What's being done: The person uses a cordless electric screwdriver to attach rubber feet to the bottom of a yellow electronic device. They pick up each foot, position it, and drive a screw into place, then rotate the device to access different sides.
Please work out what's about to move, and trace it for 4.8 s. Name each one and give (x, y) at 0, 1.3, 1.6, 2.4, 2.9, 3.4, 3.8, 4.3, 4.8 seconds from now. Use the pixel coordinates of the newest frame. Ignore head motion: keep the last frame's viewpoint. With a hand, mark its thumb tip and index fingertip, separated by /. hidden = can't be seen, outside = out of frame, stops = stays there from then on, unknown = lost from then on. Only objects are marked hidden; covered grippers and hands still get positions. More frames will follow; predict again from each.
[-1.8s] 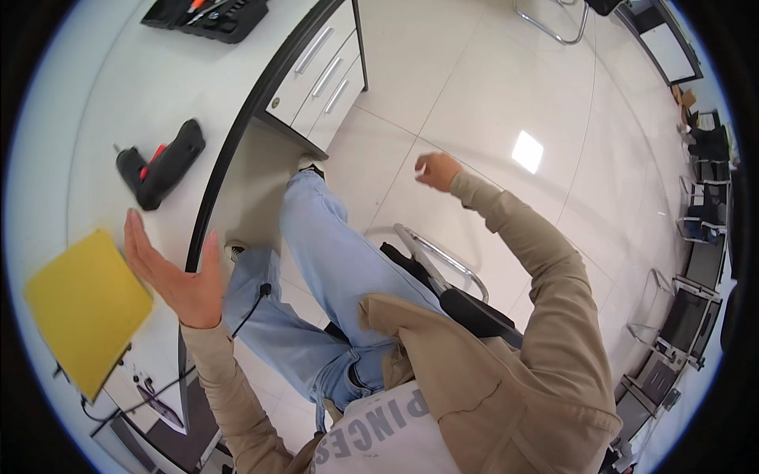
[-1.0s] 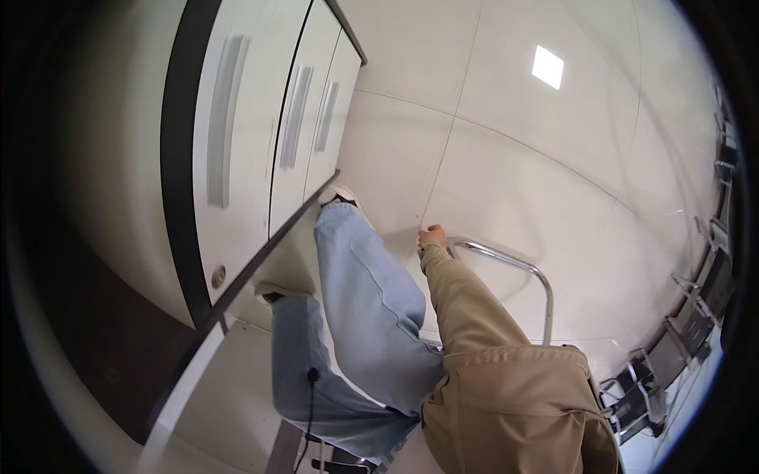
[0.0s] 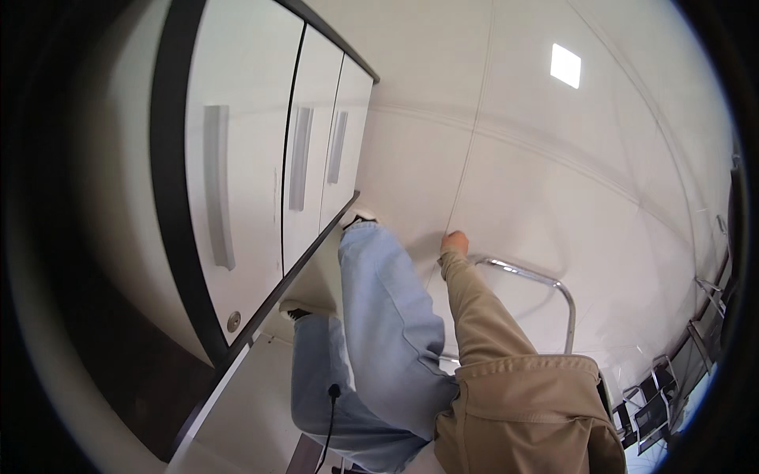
right hand: (447, 236)/(449, 238) (377, 399)/(378, 392) outside outside outside outside outside outside outside

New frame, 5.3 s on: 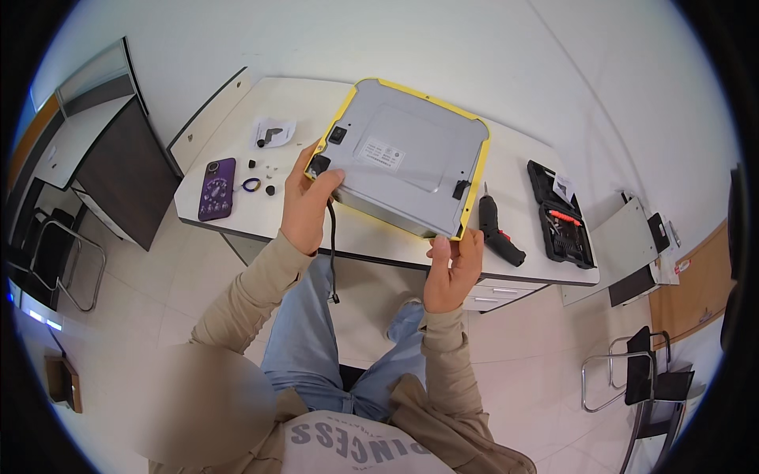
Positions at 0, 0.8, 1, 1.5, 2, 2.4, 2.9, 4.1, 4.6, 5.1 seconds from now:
yellow mini toaster oven: (401, 160) (399, 183) (404, 183) (408, 177) (399, 175) (390, 172) (387, 169) (388, 175) (396, 183) (396, 179)
left hand: (337, 171)/(330, 143) (342, 216)/(327, 172) (346, 222)/(330, 179) (354, 227)/(338, 194) (354, 227)/(333, 194) (363, 233)/(333, 196) (369, 236)/(326, 198) (369, 242)/(326, 201) (367, 247)/(329, 199) (360, 230)/(328, 187)
right hand: (436, 239)/(455, 214) (427, 257)/(444, 233) (424, 260)/(440, 241) (420, 257)/(439, 246) (413, 252)/(443, 232) (411, 251)/(441, 232) (409, 250)/(439, 232) (409, 253)/(440, 236) (406, 265)/(440, 242) (412, 255)/(444, 229)

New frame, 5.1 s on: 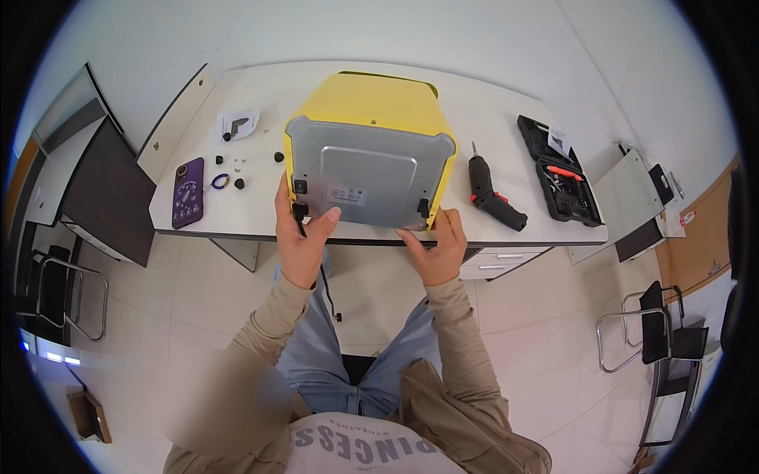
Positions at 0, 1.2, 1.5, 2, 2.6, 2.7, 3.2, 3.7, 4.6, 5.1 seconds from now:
yellow mini toaster oven: (371, 150) (324, 156) (342, 150) (335, 154) (312, 161) (313, 163) (312, 156) (313, 154) (308, 154) (343, 153)
gray metal baking tray: hidden hidden hidden (441, 131) (441, 131) (441, 131) (442, 149) (424, 147) (414, 153) hidden
glass oven door with handle: hidden hidden (400, 110) (393, 105) (419, 123) (434, 136) (476, 155) (476, 155) (441, 154) (428, 153)
left hand: (334, 212)/(294, 170) (255, 199)/(231, 178) (320, 268)/(265, 227) (344, 251)/(270, 197) (287, 248)/(269, 211) (275, 247)/(264, 212) (248, 231)/(246, 198) (250, 231)/(249, 198) (250, 216)/(245, 188) (264, 189)/(228, 142)
right hand: (399, 231)/(431, 199) (426, 198)/(426, 182) (428, 136)/(423, 125) (414, 131)/(404, 113) (436, 145)/(427, 132) (445, 156)/(436, 147) (450, 185)/(456, 162) (427, 198)/(420, 172) (405, 208)/(418, 168) (417, 194)/(425, 156)

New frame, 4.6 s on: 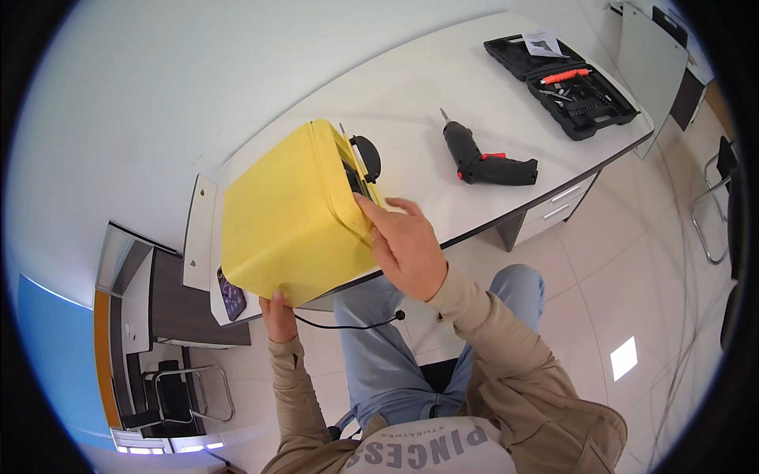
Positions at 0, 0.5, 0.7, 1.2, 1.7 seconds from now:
left hand: (276, 291)/(267, 267) (254, 279)/(219, 253) (285, 267)/(221, 244) (301, 266)/(246, 251) (278, 270)/(257, 244)
right hand: (377, 236)/(363, 194) (388, 212)/(372, 172) (373, 216)/(358, 174) (391, 222)/(366, 179) (385, 221)/(362, 169)

